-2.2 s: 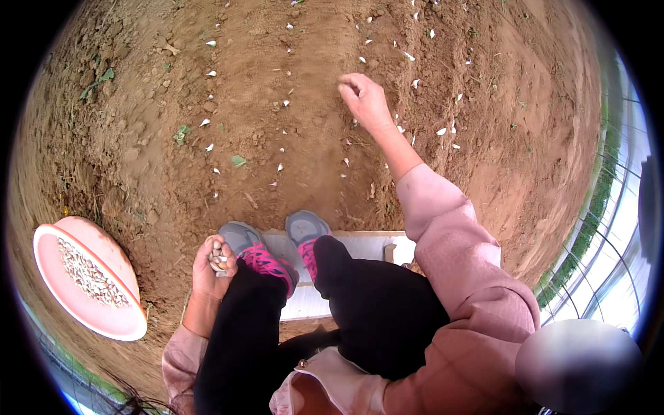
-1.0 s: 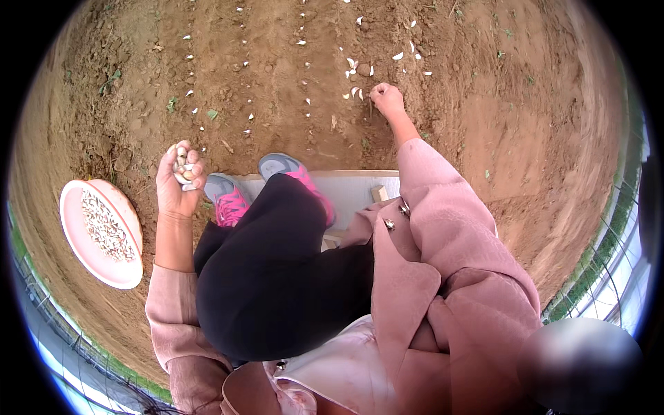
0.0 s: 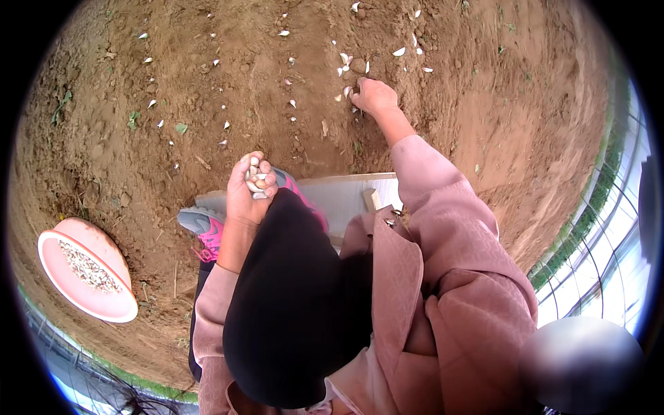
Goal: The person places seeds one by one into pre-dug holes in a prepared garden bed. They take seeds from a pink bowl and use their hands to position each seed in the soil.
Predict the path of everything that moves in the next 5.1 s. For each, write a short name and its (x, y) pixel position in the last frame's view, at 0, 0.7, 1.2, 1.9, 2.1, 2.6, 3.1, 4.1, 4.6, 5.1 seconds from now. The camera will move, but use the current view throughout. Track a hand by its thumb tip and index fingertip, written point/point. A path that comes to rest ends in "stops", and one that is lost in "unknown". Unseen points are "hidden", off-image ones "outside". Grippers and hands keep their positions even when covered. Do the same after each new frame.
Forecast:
handful of garlic cloves: (255, 178) (271, 158) (296, 141) (297, 137) (294, 140) (278, 163) (274, 165) stops
thin white garlic clove: (367, 66) (367, 66) (367, 66) (367, 66) (371, 69) (361, 91) (361, 91) hidden hidden hidden
few white garlic cloves: (344, 63) (344, 63) (346, 68) (336, 95) hidden hidden hidden hidden hidden hidden
left hand: (246, 155)/(256, 160) (264, 137)/(274, 137) (288, 119)/(300, 119) (283, 116)/(295, 115) (282, 122)/(294, 120) (267, 145)/(279, 144) (263, 147)/(274, 146) stops
right hand: (354, 90)/(362, 90) (352, 92)/(358, 82) (349, 73)/(350, 57) (329, 104)/(331, 86) (373, 74)/(374, 66) (365, 101)/(366, 95) (362, 94)/(364, 91) (358, 96)/(360, 92) (356, 93)/(358, 89) (364, 90)/(369, 88)

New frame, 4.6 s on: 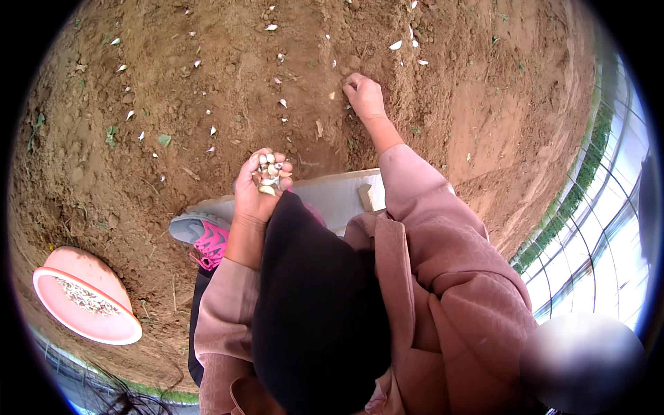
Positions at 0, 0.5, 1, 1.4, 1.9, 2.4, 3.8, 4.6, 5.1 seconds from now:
handful of garlic cloves: (269, 173) (267, 175) (261, 174) (258, 173) (257, 173) (257, 173) hidden (253, 174) (244, 171)
few white garlic cloves: hidden hidden (347, 58) (349, 55) (350, 48) (348, 29) hidden hidden hidden
left hand: (256, 156)/(268, 155) (253, 156)/(265, 154) (246, 156)/(259, 153) (241, 156)/(254, 153) unknown
right hand: (346, 88)/(348, 83) (355, 85)/(359, 82) (347, 62)/(352, 59) (348, 61)/(351, 55) (349, 54)/(350, 50) (348, 32)/(347, 23) (348, 6)/(352, 1) (336, 83)/(339, 76) outside

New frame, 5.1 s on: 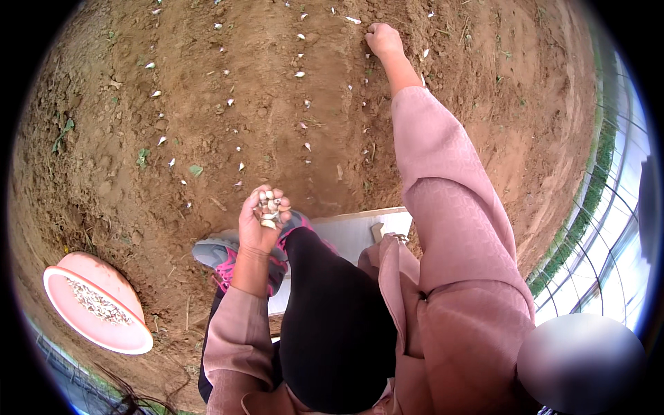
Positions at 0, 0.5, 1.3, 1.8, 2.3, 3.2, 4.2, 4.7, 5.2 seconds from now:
handful of garlic cloves: (270, 207) (269, 206) (250, 208) (250, 204) (242, 202) (253, 212) (271, 225) (265, 223) (260, 221)
small white garlic clove: (430, 106) (430, 106) (430, 106) (430, 106) (430, 106) (430, 106) (422, 151) (422, 137) hidden
long white garlic clove: (354, 20) (370, 13) (366, 35) (366, 35) (366, 35) hidden hidden hidden hidden
left hand: (255, 193)/(267, 191) (255, 191)/(266, 189) (233, 195)/(244, 190) (232, 192)/(243, 188) (225, 189)/(235, 186) (231, 196)/(244, 192) (253, 207)/(265, 203) unknown
right hand: (366, 33)/(369, 32) (368, 12)/(373, 10) outside outside outside (398, 145)/(401, 143) (421, 152)/(419, 152) (420, 132)/(421, 129) (423, 99)/(423, 92)

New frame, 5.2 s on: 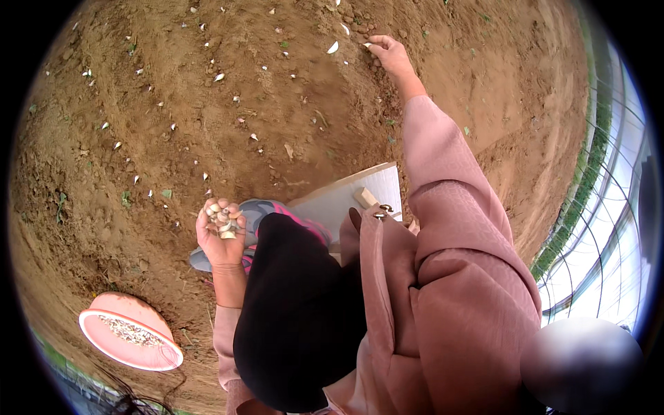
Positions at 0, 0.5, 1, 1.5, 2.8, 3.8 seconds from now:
large white garlic clove: (333, 48) (333, 48) (334, 45) (376, 69) stops
plump white garlic clove: (368, 45) (378, 83) stops
slender white garlic clove: (345, 29) (345, 29) (345, 29) (345, 29) (368, 41) (370, 52)
right hand: (369, 47)/(369, 40) (378, 83)/(381, 79) (339, 51)/(347, 42) (382, 63)/(384, 60) (368, 44)/(375, 45) (364, 5)/outside

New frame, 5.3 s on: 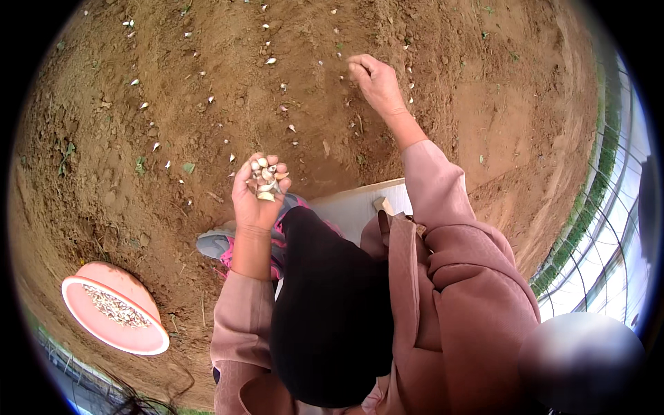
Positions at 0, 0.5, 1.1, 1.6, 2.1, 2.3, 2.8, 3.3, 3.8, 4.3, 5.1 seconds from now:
handful of garlic cloves: (265, 178) (280, 148) (259, 153) (235, 170) (256, 135) (261, 129) (247, 142) (219, 184) (239, 176) (232, 174) (236, 184)
pale garlic clove: hidden (285, 136) (415, 32) (407, 27) hidden hidden hidden hidden hidden hidden hidden
brownish garlic clove: hidden hidden hidden hidden (271, 125) (277, 116) (415, 20) (402, 8) (406, 12) (406, 12) hidden
white garlic clove: hidden hidden hidden hidden hidden (274, 121) (286, 74) (286, 74) (274, 61) outside (404, 10)
left hand: (247, 163)/(259, 158) (264, 130)/(276, 121) (241, 138)/(253, 130) (218, 159)/(227, 150) (236, 122)/(247, 113) (241, 115)/(252, 105) (227, 130)/(237, 121) (202, 175)/(209, 164) (219, 164)/(229, 154) (211, 165)/(220, 156) (215, 172)/(226, 164)
right hand: (356, 66)/(354, 61) (291, 144)/(295, 135) (412, 35)/(415, 34) (408, 32)/(407, 30) (317, 66)/(318, 53) (284, 120)/(284, 108) (411, 22)/(414, 21) (401, 7)/(406, 4) (284, 70)/(283, 69) outside (388, 28)/(388, 24)

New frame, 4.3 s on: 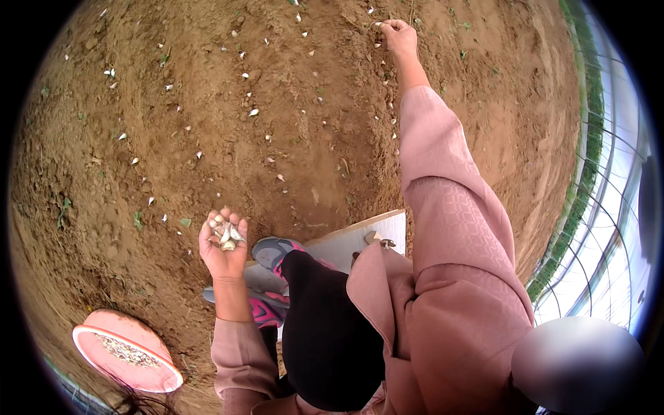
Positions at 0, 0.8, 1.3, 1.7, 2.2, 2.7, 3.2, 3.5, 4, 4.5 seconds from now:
handful of garlic cloves: (225, 232) (230, 242) (217, 269) (198, 307) (187, 308) (227, 255) (244, 242) (246, 224) (251, 212) (259, 202)
white garlic clove: (379, 24) (373, 45) hidden hidden hidden hidden hidden hidden hidden hidden
left hand: (203, 225)/(212, 216) (209, 232)/(218, 224) (193, 259)/(201, 252) (170, 305)/(176, 301) (157, 311)/(163, 313) (196, 251)/(205, 243) (219, 233)/(228, 224) (224, 216)/(231, 207) (227, 202)/(237, 193) (235, 190)/(245, 181)
right hand: (376, 26)/(377, 26) (359, 67)/(359, 62) (307, 250)/(304, 246) (359, 246)/(355, 237) (398, 248)/(395, 240) (409, 167)/(407, 160) (359, 15)/(362, 18) (361, 12)/(362, 14) (354, 11)/(357, 10) outside

